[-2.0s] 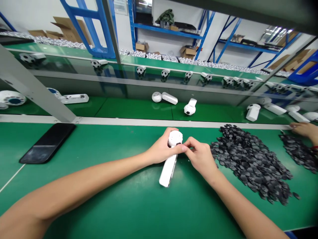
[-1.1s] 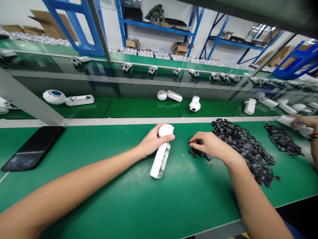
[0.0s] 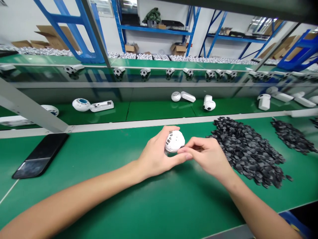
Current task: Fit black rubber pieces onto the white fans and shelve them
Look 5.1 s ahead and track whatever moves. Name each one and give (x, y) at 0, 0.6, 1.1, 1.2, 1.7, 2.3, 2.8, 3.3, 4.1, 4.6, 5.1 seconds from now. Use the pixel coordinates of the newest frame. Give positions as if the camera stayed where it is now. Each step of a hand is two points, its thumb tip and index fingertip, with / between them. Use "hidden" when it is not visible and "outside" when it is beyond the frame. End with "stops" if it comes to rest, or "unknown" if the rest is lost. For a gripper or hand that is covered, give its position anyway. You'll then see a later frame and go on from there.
white handheld fan: (174, 142) (172, 142) (168, 138) (167, 135) (168, 135) (168, 139) (162, 134) (165, 129) (168, 130) (168, 132) (164, 125)
left hand: (190, 159)/(179, 132) (187, 153)/(179, 139) (176, 150)/(174, 130) (173, 147)/(171, 128) (178, 156)/(171, 131) (179, 155)/(173, 133) (170, 140)/(167, 129) (173, 148)/(169, 132) (181, 158)/(176, 143) (174, 146)/(174, 145) (172, 148)/(166, 125)
right hand: (179, 150)/(183, 154) (194, 151)/(193, 152) (189, 143)/(190, 148) (183, 146)/(187, 150) (173, 148)/(178, 149) (173, 148)/(170, 134) (197, 146)/(197, 147) (190, 145)/(190, 148) (169, 151)/(184, 157) (198, 138)/(196, 139) (196, 139)/(197, 142)

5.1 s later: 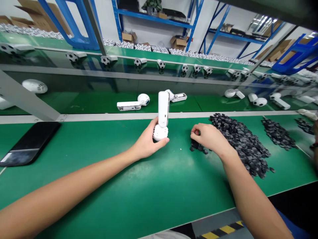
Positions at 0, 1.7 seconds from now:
white handheld fan: (162, 118) (150, 115)
left hand: (169, 140)/(164, 117) (159, 124)/(159, 121)
right hand: (192, 133)/(193, 136) (170, 143)/(166, 140)

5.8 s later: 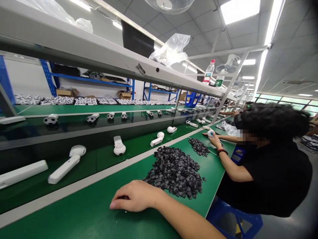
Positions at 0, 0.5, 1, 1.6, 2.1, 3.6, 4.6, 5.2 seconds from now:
white handheld fan: (21, 174) (21, 174) (21, 174) (72, 159) (89, 210) outside outside outside
right hand: (111, 208)/(112, 209) (111, 206)/(114, 206) (118, 198)/(116, 203) (131, 172)/(127, 172) (100, 218)/(99, 202) (110, 182)/(111, 191) (101, 198)/(99, 199) (99, 216)/(104, 216)

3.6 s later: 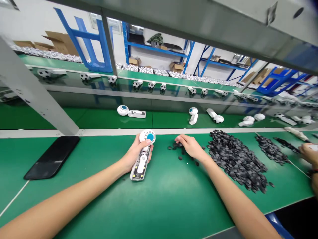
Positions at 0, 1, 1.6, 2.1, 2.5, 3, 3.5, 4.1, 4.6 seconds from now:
white handheld fan: (143, 155) (146, 154) (144, 155) (144, 162) (149, 165) (150, 168) (152, 167) (149, 173) (149, 170)
left hand: (151, 141)/(148, 139) (153, 141)/(152, 141) (153, 141)/(152, 141) (158, 146)/(152, 142) (159, 146)/(157, 141) (166, 160)/(159, 143) (165, 158)/(158, 144) (164, 161)/(160, 148) (162, 156)/(159, 148)
right hand: (179, 138)/(176, 144) (171, 145)/(169, 145) (172, 154)/(174, 156) (169, 144)/(168, 146) (166, 152)/(163, 153) (161, 157)/(162, 162) (161, 155)/(164, 160) (167, 151)/(166, 155) (180, 150)/(180, 150)

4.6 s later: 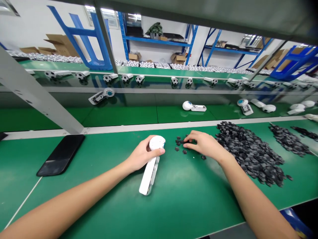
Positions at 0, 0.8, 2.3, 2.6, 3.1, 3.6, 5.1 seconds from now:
white handheld fan: (152, 164) (152, 164) (161, 148) (163, 149) (166, 151) (159, 147) (160, 146)
black rubber piece: hidden (173, 155) (169, 152) (171, 152) (167, 152) (163, 153) hidden
left hand: (166, 150)/(163, 142) (166, 150)/(162, 139) (170, 158)/(161, 135) (178, 164)/(164, 137) (180, 164)/(169, 141) (169, 155)/(161, 138) (171, 164)/(162, 141)
right hand: (185, 143)/(185, 143) (174, 150)/(170, 155) (169, 153)/(171, 155) (167, 155)/(175, 159) (168, 159)/(167, 142) (182, 145)/(180, 147) (163, 159)/(174, 162)

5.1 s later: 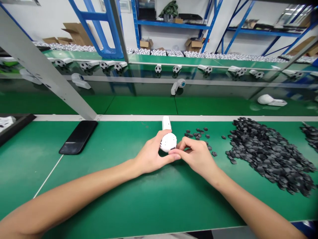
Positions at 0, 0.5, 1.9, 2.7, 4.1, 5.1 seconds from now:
white handheld fan: (168, 137) (169, 138) (163, 133) (169, 129) stops
left hand: (179, 157)/(171, 133) (178, 155)/(173, 135) (170, 144)/(167, 129) (176, 161)/(176, 142) (171, 148)/(163, 120) (174, 148)/(171, 138)
right hand: (171, 151)/(182, 156) (177, 153)/(180, 157) (190, 143)/(189, 142) (169, 154)/(175, 156) (185, 133)/(186, 136) (170, 143)/(175, 151)

